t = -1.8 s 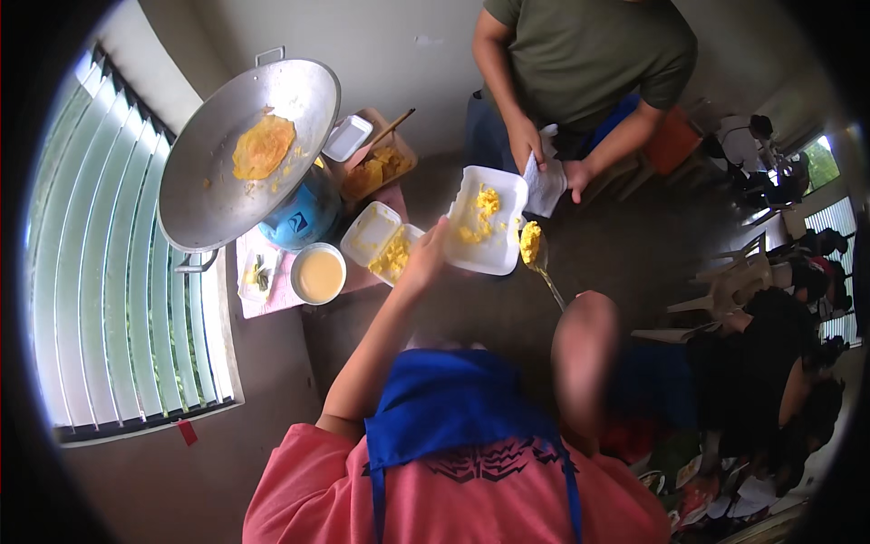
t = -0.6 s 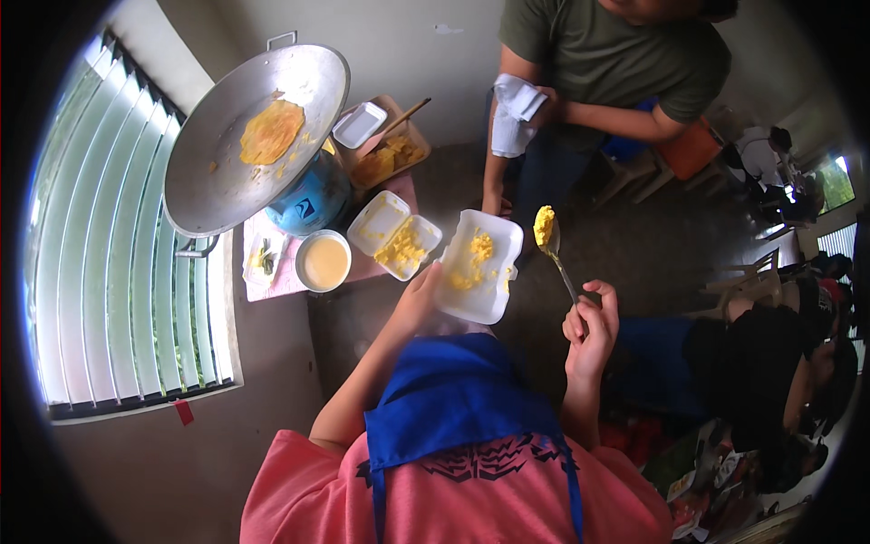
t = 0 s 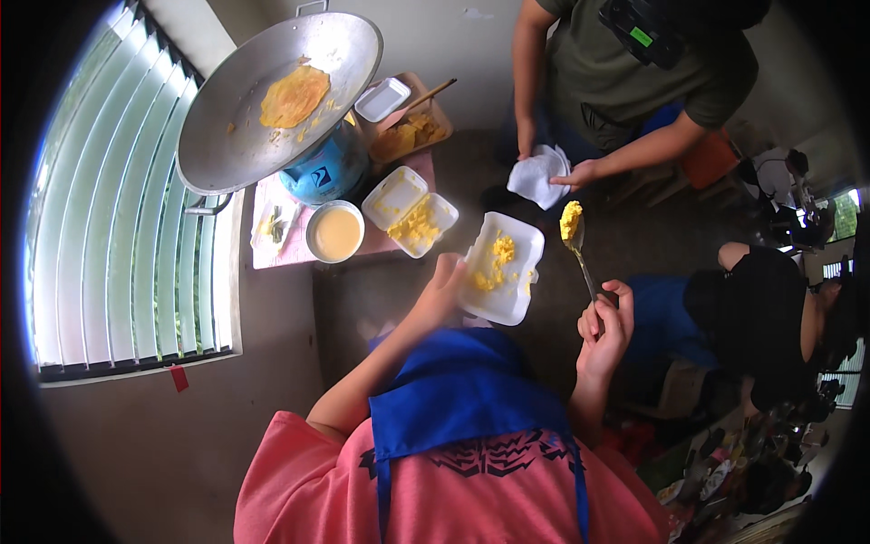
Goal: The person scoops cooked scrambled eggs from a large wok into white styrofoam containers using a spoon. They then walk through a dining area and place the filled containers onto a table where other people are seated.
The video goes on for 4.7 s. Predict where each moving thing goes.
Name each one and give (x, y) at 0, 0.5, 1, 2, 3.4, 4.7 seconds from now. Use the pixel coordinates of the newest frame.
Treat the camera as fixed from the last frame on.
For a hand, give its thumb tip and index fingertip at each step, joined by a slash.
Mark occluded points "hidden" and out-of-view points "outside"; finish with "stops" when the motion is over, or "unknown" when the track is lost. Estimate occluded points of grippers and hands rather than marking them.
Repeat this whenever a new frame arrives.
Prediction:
white styrofoam container with scrambled egg: (500, 268) (522, 266) (521, 254) (533, 106) stops
metal spoon: (582, 261) (585, 269) (588, 278) (610, 226) (478, 303) (575, 128)
left hand: (461, 262)/(465, 262) (478, 270)/(476, 269) (488, 262)/(485, 259) (475, 233)/(483, 238) (288, 222)/(290, 227) (527, 152)/(519, 147)
right hand: (602, 303)/(606, 285) (604, 312)/(609, 295) (605, 323)/(609, 307) (629, 265)/(629, 255) (461, 378)/(464, 357) (601, 138)/(586, 135)

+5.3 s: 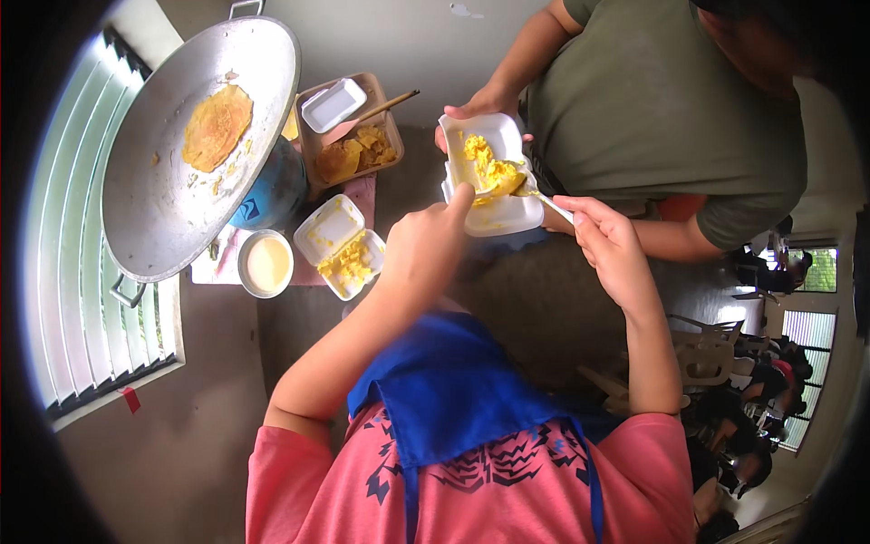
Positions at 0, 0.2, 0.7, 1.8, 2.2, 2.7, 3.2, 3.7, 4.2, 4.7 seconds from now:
metal spoon: (541, 197) (546, 190) (565, 183) (564, 183) (582, 186) (586, 171) (559, 175) (575, 166) (587, 160) (584, 175)
small white plastic spoon: (487, 194) hidden hidden hidden hidden hidden hidden hidden hidden (494, 141)
left hand: (456, 221)/(455, 208) (468, 221)/(471, 208) (458, 188)/(453, 178) (493, 199)/(482, 191) (491, 181)/(483, 170) (472, 164)/(494, 150) (465, 158)/(488, 148) (460, 158)/(488, 149) (453, 135)/(470, 122) (469, 146)/(464, 158)
right hand: (576, 214)/(554, 204) (580, 207)/(557, 197) (602, 203)/(584, 190) (593, 215)/(592, 209) (614, 221)/(612, 214) (623, 196)/(619, 189) (597, 187)/(592, 181) (615, 182)/(608, 176) (621, 175)/(615, 167) (614, 208)/(609, 197)

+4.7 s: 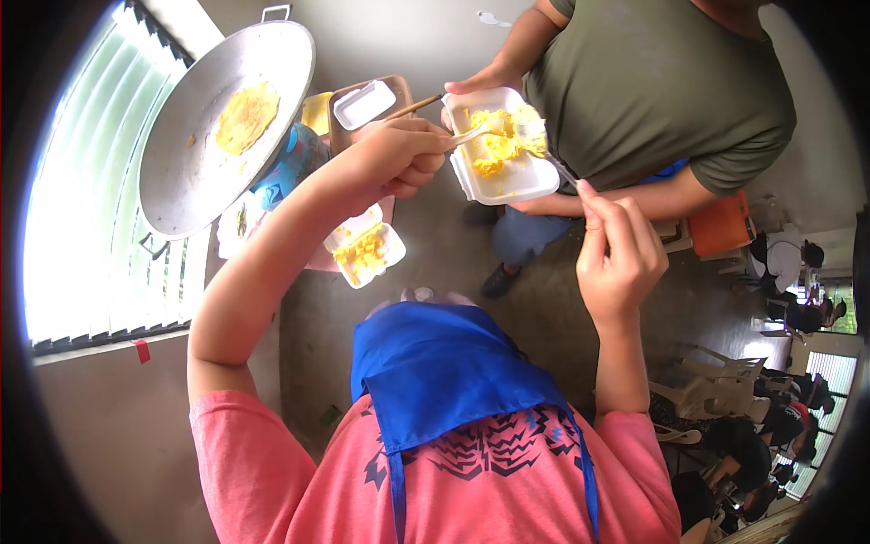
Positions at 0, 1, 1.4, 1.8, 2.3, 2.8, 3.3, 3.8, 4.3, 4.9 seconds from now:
white styrofoam container with scrambled egg: (500, 146) (500, 146) (500, 146) (500, 146) (500, 146) (500, 146) (500, 146) (500, 146) (379, 195) (499, 334)
metal spoon: (557, 165) (536, 166) (516, 165) (558, 162) (247, 322) (265, 246) (366, 252) (376, 270) stops
small white plastic spoon: (472, 133) (385, 219) (378, 291) (363, 305) (249, 296) hidden hidden hidden hidden (247, 216)
left hand: (447, 139)/(442, 150) (369, 260)/(384, 257) (374, 316)/(384, 319) (376, 322)/(382, 331) (272, 307)/(268, 309) (239, 243)/(239, 244) (237, 252)/(242, 256) (307, 277)/(313, 261) (356, 232)/(355, 203) (442, 353)/(459, 303)
right hand: (595, 202)/(586, 189) (569, 176)/(563, 162) (565, 166)/(549, 152) (595, 169)/(590, 157) (438, 279)/(439, 287) (405, 257)/(405, 265) (417, 278)/(424, 272) (431, 264)/(440, 270) (445, 207)/(420, 200) (556, 354)/(533, 325)

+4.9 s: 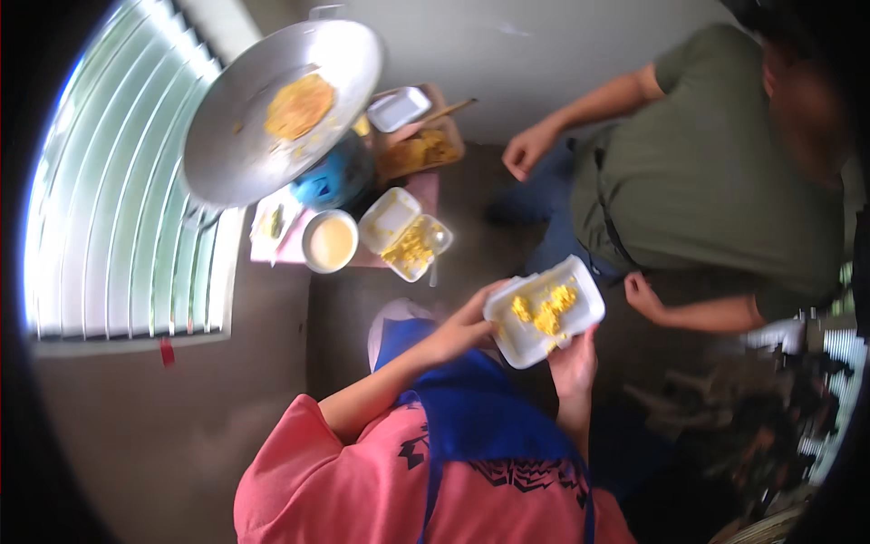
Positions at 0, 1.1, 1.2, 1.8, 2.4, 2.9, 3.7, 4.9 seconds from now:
white styrofoam container with scrambled egg: (545, 311) (547, 312) (547, 315) (502, 262) (572, 275) (584, 272) (449, 259) (420, 259)
left hand: (498, 328)/(510, 281) (506, 300)/(518, 298) (510, 303)/(520, 299) (472, 273)/(477, 259) (542, 267)/(549, 260) (556, 276)/(556, 264) (416, 270)/(420, 260) (395, 270)/(404, 261)
right hand: (599, 325)/(574, 303) (585, 348)/(574, 325) (583, 349)/(573, 327) (568, 274)/(564, 274) (608, 326)/(617, 317) (638, 287)/(638, 280) (469, 346)/(473, 329) (448, 271)/(453, 256)

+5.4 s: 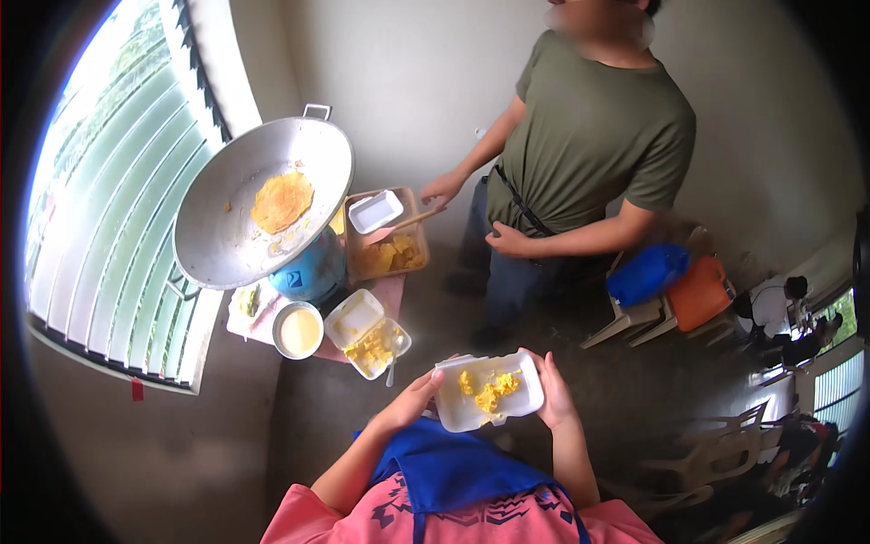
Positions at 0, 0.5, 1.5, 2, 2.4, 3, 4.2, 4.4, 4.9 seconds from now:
white styrofoam container with scrambled egg: (489, 390) (580, 401) (741, 387) (774, 387) (786, 359) (797, 375) (812, 395) (814, 396) (816, 411)
left hand: (440, 372)/(455, 365) (560, 357)/(566, 358) (745, 358)/(737, 370) (780, 365)/(776, 372) (785, 340)/(782, 347) (800, 361)/(797, 367) (815, 389)/(811, 393) (816, 391)/(812, 395) (818, 408)/(815, 411)
right hand: (551, 353)/(519, 351) (628, 405)/(611, 393) (752, 404)/(748, 399) (778, 403)/(775, 399) (794, 369)/(790, 366) (799, 387)/(797, 385) (813, 403)/(812, 403) (816, 404)/(814, 404) (816, 418)/(815, 419)

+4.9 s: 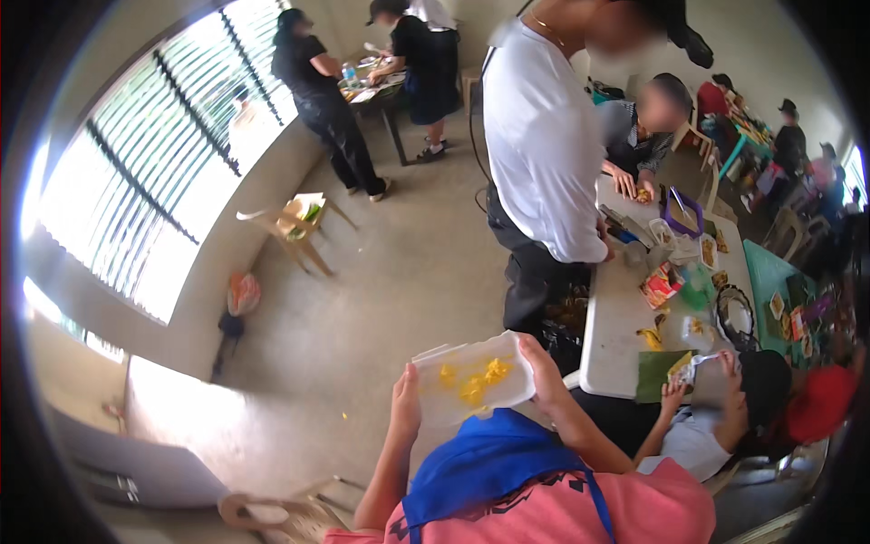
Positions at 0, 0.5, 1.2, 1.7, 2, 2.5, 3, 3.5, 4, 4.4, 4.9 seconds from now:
white styrofoam container with scrambled egg: (473, 378) (375, 219) (463, 126) (514, 77) (562, 74) (619, 82) (658, 101) (682, 129) (776, 193) (780, 224) (757, 216)
left hand: (409, 365)/(432, 366) (334, 208)/(352, 218) (454, 106)/(460, 122) (502, 65)/(511, 77) (557, 61)/(560, 73) (624, 73)/(624, 85) (675, 98)/(674, 109) (702, 140)/(696, 148) (789, 175)/(796, 189) (795, 212)/(798, 228) (779, 218)/(779, 234)
right hand: (525, 341)/(507, 337) (410, 192)/(403, 191) (491, 126)/(489, 127) (538, 75)/(535, 78) (581, 78)/(579, 79) (632, 90)/(634, 93) (651, 105)/(654, 111) (673, 120)/(674, 129) (699, 159)/(697, 168) (688, 186)/(685, 195) (736, 194)/(744, 204)

